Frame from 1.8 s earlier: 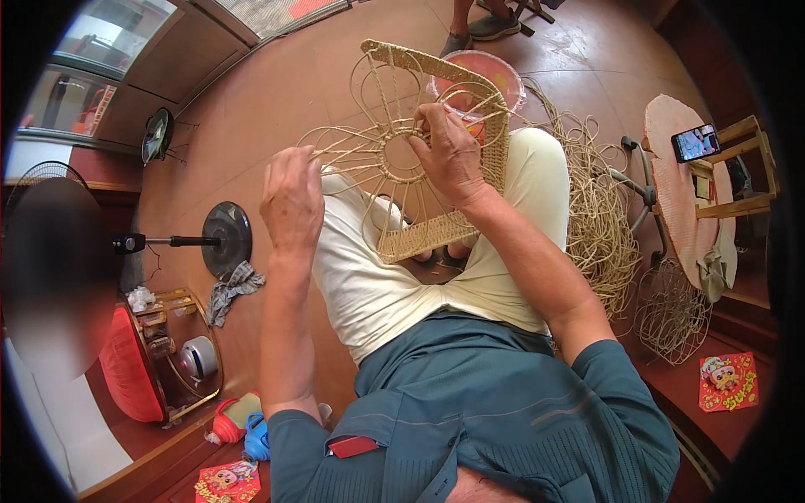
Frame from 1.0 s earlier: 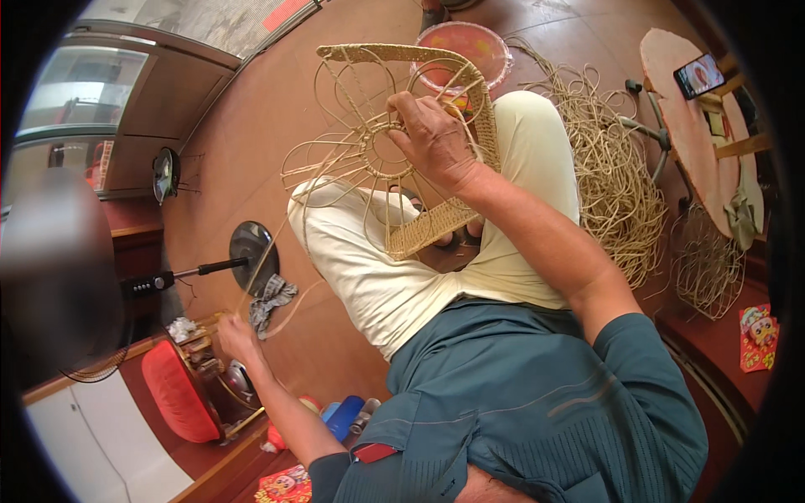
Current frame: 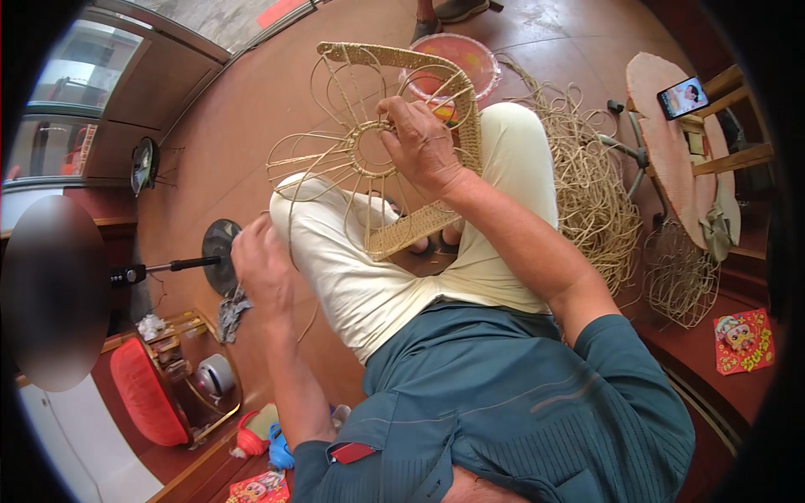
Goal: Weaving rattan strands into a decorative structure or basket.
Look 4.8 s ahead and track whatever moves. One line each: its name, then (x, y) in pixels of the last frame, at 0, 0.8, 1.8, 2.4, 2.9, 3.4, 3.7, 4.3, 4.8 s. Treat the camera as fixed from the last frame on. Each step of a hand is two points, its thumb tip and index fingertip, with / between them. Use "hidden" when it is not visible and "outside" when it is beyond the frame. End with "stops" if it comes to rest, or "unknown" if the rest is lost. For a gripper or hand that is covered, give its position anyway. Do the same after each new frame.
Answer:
rattan weaving strand: (289, 201) (345, 190) (310, 167) (302, 163) (303, 159) (314, 178) (320, 189) (335, 182) (351, 212)
left hand: (267, 235)/(261, 225) (339, 208)/(342, 198) (294, 170)/(293, 163) (293, 180)/(295, 171) (309, 181)/(313, 175) (339, 214)/(345, 202) (308, 199)/(308, 188) (339, 196)/(335, 193) (371, 240)/(373, 226)
right hand: (385, 134)/(385, 111) (344, 163)/(330, 114) (340, 154)/(331, 114) (330, 161)/(323, 123) (330, 157)/(327, 120) (349, 168)/(331, 118) (349, 164)/(330, 109) (353, 161)/(335, 106) (368, 175)/(330, 116)

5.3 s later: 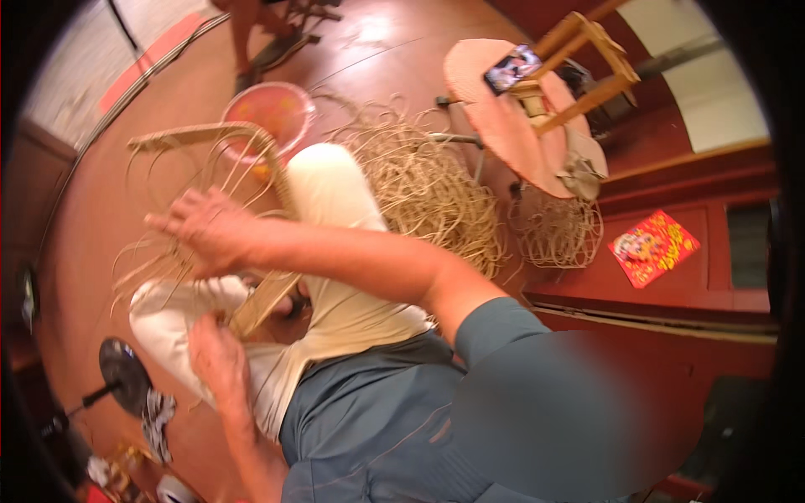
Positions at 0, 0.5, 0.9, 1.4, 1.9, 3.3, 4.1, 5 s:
woven rattan basket frame: (214, 226) (214, 225) (226, 210) (221, 231) (216, 201) (212, 171) (198, 229) (207, 244)
rattan weaving strand: (201, 302) (202, 293) (227, 273) (259, 248) (259, 219) (175, 304) (148, 268) (188, 294)
left hand: (218, 325)/(218, 321) (217, 313)/(215, 319) (292, 278)/(273, 267) (288, 251)/(286, 253) (285, 242)/(286, 240) (161, 463)/(168, 448) (109, 272)/(93, 246) (172, 326)/(178, 328)
right hand: (193, 279)/(153, 216) (191, 270)/(154, 216) (207, 245)/(160, 214) (197, 239)/(153, 247) (194, 180)/(176, 178) (229, 144)/(246, 102) (215, 206)/(219, 193) (254, 223)/(228, 206)

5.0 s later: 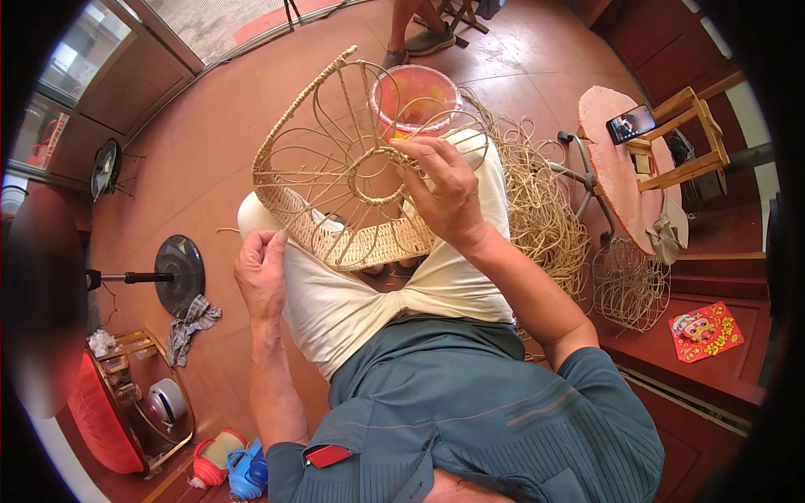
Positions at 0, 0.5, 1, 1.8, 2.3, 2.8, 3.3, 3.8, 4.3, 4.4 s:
rattan weaving strand: (308, 211) (283, 169) (328, 154) (329, 193) (275, 157) (288, 186) (280, 171) (266, 158) (271, 152) (272, 152)
left hand: (280, 233)/(282, 238) (245, 152)/(243, 159) (318, 137)/(307, 141) (321, 217)/(314, 207) (153, 196)/(151, 184) (288, 196)/(288, 182) (281, 190)/(280, 180) (265, 185)/(271, 167) (270, 179)/(275, 174) (271, 178)/(273, 174)
right hand: (409, 168)/(398, 144) (384, 178)/(359, 147) (376, 179)/(355, 147) (361, 170)/(358, 153) (345, 167)/(364, 158) (341, 163)/(357, 161) (328, 171)/(343, 160) stops

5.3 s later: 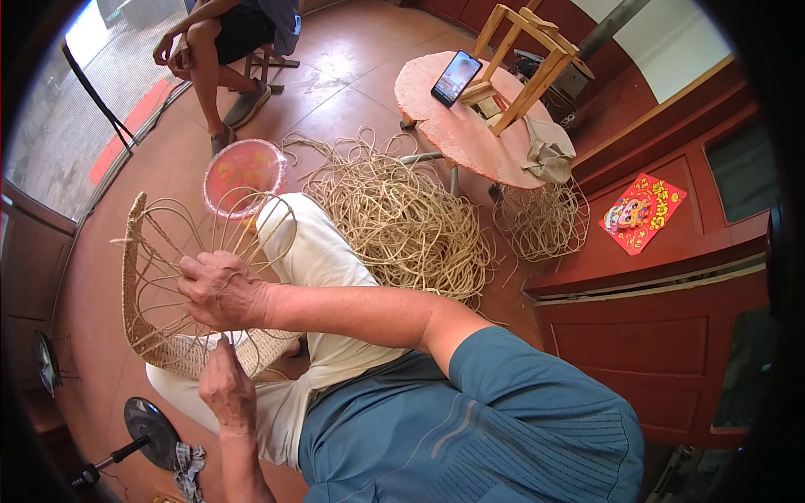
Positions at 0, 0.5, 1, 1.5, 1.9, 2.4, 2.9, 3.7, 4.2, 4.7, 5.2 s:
woven rattan basket frame: (204, 284) (207, 292) (206, 292) (205, 292) (209, 292) (208, 294) (206, 294) (201, 286) (191, 253) (172, 246) (184, 249)
rattan weaving strand: (221, 334) (213, 340) (192, 335) (215, 334) (229, 344) (216, 341) (216, 340) (215, 334) (214, 329) (139, 361) (160, 346)
left hand: (229, 355)/(225, 341) (217, 365)/(211, 342) (195, 354)/(190, 341) (238, 342)/(234, 339) (252, 367)/(244, 348) (236, 362)/(232, 352) (234, 352)/(232, 357) (286, 338)/(287, 341) (244, 351)/(238, 353) (140, 399)/(125, 394) (157, 359)/(137, 351)
right hand: (193, 310)/(195, 291) (209, 311)/(200, 283) (207, 309)/(200, 279) (215, 304)/(197, 276) (225, 310)/(198, 277) (220, 310)/(197, 277) (222, 309)/(194, 276) (213, 304)/(202, 296) (190, 257)/(182, 244) (159, 244)/(141, 223) (165, 239)/(147, 210)

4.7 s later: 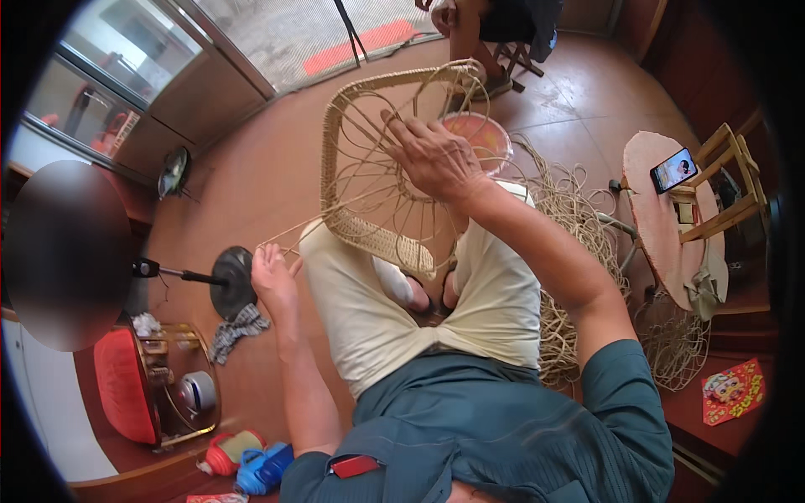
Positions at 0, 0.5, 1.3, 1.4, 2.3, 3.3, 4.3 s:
woven rattan basket frame: (405, 166) (414, 175) (406, 179) (410, 170) (410, 179) (413, 178) (404, 145)
rattan weaving strand: (296, 229) (334, 231) (303, 286) (305, 279) (333, 248) (415, 241) hidden
left hand: (272, 256)/(259, 243) (323, 238)/(308, 221) (282, 340)/(284, 341) (291, 333)/(287, 327) (319, 257)/(315, 261) (426, 260)/(425, 259) (345, 238)/(351, 244)
right hand: (394, 157)/(387, 131) (403, 157)/(399, 125) (398, 155)/(392, 125) (401, 148)/(397, 116) (400, 156)/(394, 124) (402, 152)/(392, 122) (412, 129)/(420, 99)

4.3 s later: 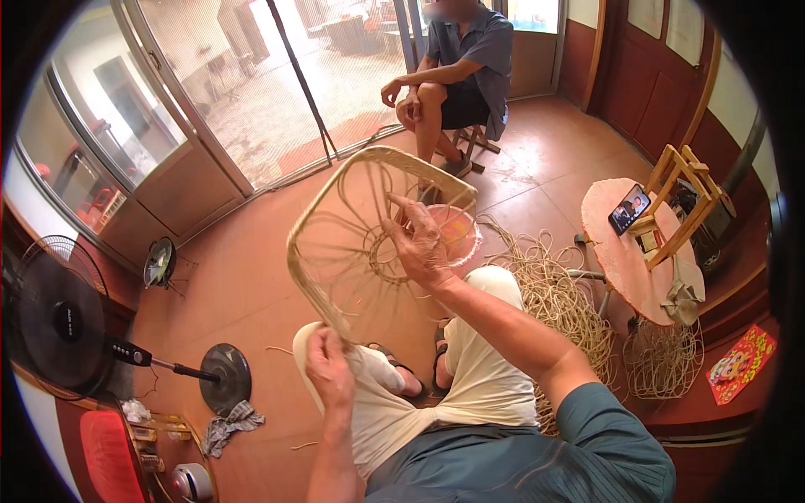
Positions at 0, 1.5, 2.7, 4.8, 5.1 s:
woven rattan basket frame: (380, 241) (400, 316) (394, 315) stops
rattan weaving strand: hidden (347, 294) (355, 255) (327, 288) (345, 328)
left hand: (334, 331)/(339, 335) (313, 283)/(319, 283) (371, 279)/(362, 278) (336, 297)/(328, 301) (360, 345)/(352, 347)
right hand: (385, 225)/(390, 197) (410, 307)/(397, 288) (392, 320)/(379, 296) (390, 333)/(369, 311) (387, 330)/(374, 315)

